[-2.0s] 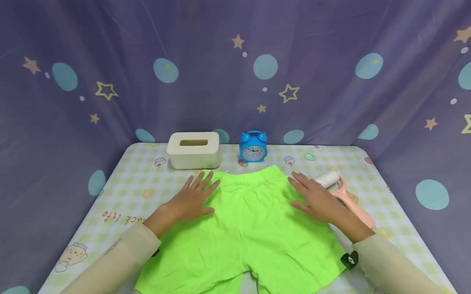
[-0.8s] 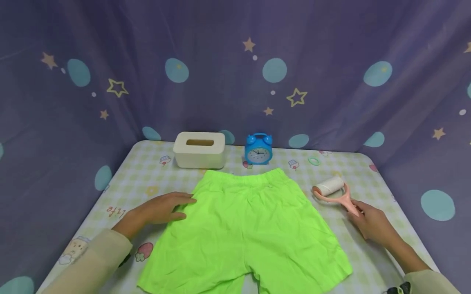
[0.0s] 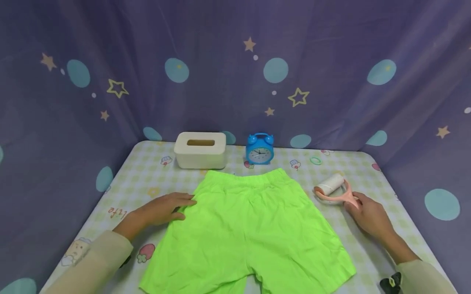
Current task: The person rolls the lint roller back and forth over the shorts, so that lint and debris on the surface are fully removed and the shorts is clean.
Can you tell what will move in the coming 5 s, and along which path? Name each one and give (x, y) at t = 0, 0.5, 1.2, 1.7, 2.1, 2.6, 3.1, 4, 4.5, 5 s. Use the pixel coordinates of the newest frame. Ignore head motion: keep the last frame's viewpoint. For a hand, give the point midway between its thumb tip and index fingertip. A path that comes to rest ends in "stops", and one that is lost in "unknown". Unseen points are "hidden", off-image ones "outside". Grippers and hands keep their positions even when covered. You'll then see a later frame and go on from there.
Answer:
lint roller with pink handle: (336, 189) (321, 176) (297, 177) (293, 180) (290, 179) (289, 179) (273, 180) (255, 181) (247, 180) (237, 181)
right hand: (343, 198) (329, 181) (303, 180) (300, 180) (297, 178) (296, 178) (279, 179) (263, 181) (255, 181) (243, 180)

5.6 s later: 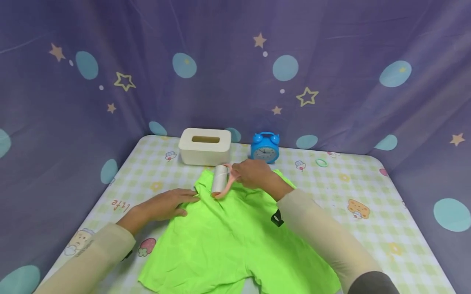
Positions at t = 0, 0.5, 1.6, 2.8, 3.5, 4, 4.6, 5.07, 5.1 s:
lint roller with pink handle: (224, 180) (217, 178) (223, 180) (202, 179) (211, 188) (220, 189) (240, 190) (254, 191) (255, 191)
right hand: (233, 180) (225, 179) (230, 180) (213, 184) (220, 191) (230, 193) (248, 192) (263, 193) (264, 193)

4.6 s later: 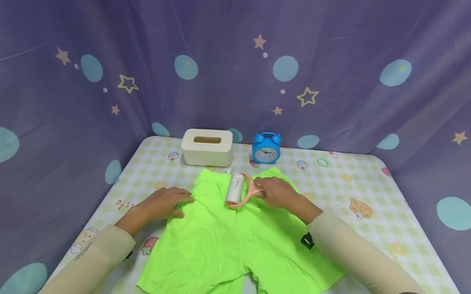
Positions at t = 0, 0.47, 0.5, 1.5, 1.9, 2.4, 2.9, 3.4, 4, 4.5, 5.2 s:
lint roller with pink handle: (241, 189) (255, 191) (256, 191) (283, 198) (294, 200) (304, 203) (302, 202) (300, 202) (286, 204) (261, 209) (245, 211)
right hand: (249, 191) (264, 192) (265, 193) (292, 199) (304, 203) (315, 203) (311, 200) (308, 200) (295, 201) (271, 208) (257, 211)

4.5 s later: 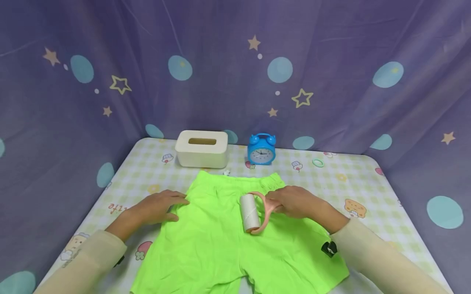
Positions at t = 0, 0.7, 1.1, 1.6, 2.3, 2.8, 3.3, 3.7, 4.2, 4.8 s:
lint roller with pink handle: (256, 211) (241, 213) (223, 214) (200, 216) (192, 216) (186, 216) (183, 216) (177, 216) stops
left hand: (178, 210) (179, 210) (178, 211) (178, 211) (178, 208) (174, 204) stops
right hand: (267, 210) (253, 213) (235, 214) (212, 215) (205, 215) (199, 215) (195, 214) (186, 210) (191, 216) (191, 213)

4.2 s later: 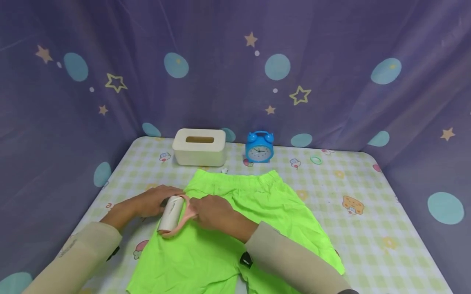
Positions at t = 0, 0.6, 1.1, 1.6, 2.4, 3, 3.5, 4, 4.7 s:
lint roller with pink handle: (176, 215) (176, 215) (181, 216) (196, 219) (232, 222) (255, 223) (281, 226) (307, 229) (324, 230)
right hand: (189, 215) (189, 212) (191, 213) (207, 216) (243, 219) (266, 220) (293, 224) (318, 227) (335, 228)

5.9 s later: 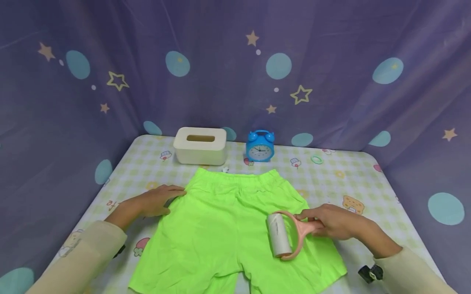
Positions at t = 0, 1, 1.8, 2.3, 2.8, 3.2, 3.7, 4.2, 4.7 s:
lint roller with pink handle: (287, 234) (244, 241) (196, 257) (169, 263) (153, 266) (144, 268) (163, 267) (186, 266) (208, 265)
right hand: (296, 227) (255, 233) (208, 248) (182, 255) (167, 261) (159, 264) (179, 265) (200, 264) (223, 261)

